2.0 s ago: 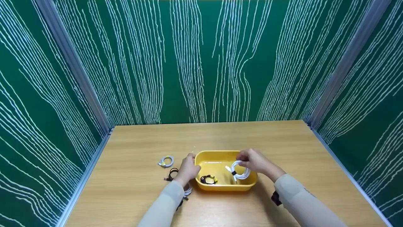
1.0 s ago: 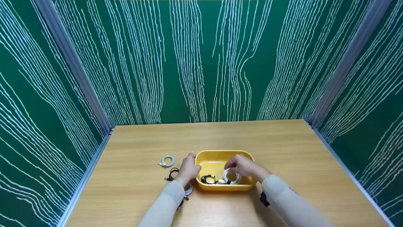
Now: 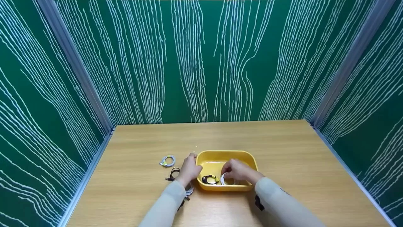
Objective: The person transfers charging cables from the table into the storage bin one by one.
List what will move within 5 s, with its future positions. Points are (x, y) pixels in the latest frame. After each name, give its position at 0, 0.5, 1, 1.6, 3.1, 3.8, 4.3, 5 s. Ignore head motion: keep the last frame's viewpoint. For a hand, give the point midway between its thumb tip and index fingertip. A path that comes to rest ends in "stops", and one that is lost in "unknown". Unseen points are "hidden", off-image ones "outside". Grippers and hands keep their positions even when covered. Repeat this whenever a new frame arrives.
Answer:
right hand: (231, 176) (232, 175) (238, 165) (248, 159) (259, 157) stops

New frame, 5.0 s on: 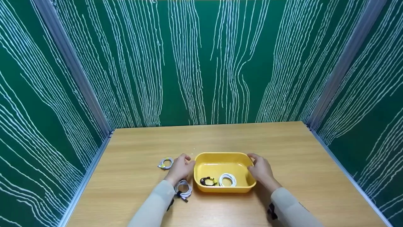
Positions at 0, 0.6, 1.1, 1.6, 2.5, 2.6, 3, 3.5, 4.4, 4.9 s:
small white cable with yellow tie: (167, 164) (167, 164) (167, 164) (167, 164) (166, 163) (165, 163) (165, 164) (164, 162) (171, 159) (176, 158)
left hand: (201, 160) (189, 158) (181, 160) (177, 165) (175, 169) (175, 169) (174, 168) (173, 167) (182, 163) (187, 162)

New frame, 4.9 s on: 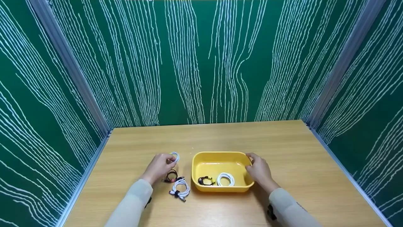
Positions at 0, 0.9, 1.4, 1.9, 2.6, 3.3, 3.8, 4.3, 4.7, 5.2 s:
small white cable with yellow tie: (174, 158) (181, 156) (186, 156) (192, 156) (199, 157) (206, 160) (208, 161) (211, 162) stops
left hand: (185, 162) (192, 161) (198, 160) (203, 160) (210, 160) (216, 163) (219, 165) stops

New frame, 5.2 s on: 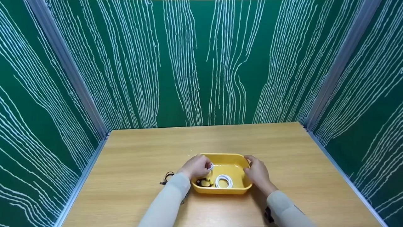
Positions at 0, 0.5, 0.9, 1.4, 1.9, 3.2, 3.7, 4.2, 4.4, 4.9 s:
left hand: (216, 169) (211, 170) (210, 170) (215, 171) (215, 164) (195, 162) (188, 165) (183, 168) (181, 171) (180, 176)

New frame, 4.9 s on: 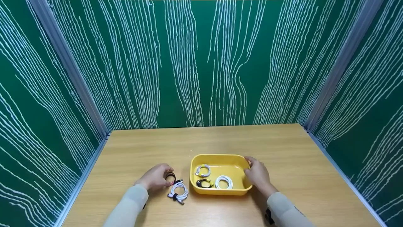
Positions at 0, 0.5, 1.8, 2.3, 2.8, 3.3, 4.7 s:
black cable with red tie: (170, 178) (170, 178) (168, 178) (168, 174) (169, 167) (171, 162) (190, 160)
left hand: (180, 177) (180, 179) (178, 178) (179, 174) (180, 167) (182, 163) (201, 161)

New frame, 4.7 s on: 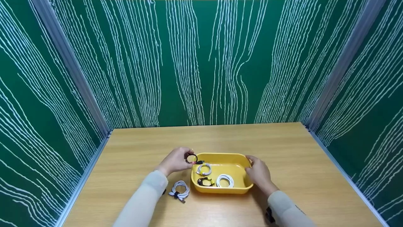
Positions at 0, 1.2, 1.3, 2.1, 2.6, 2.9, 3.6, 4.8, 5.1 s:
black cable with red tie: (191, 159) (207, 161) (208, 162) (215, 164) (217, 166) (220, 166) stops
left hand: (202, 159) (217, 162) (218, 162) (225, 164) (228, 166) (231, 166) (230, 167) stops

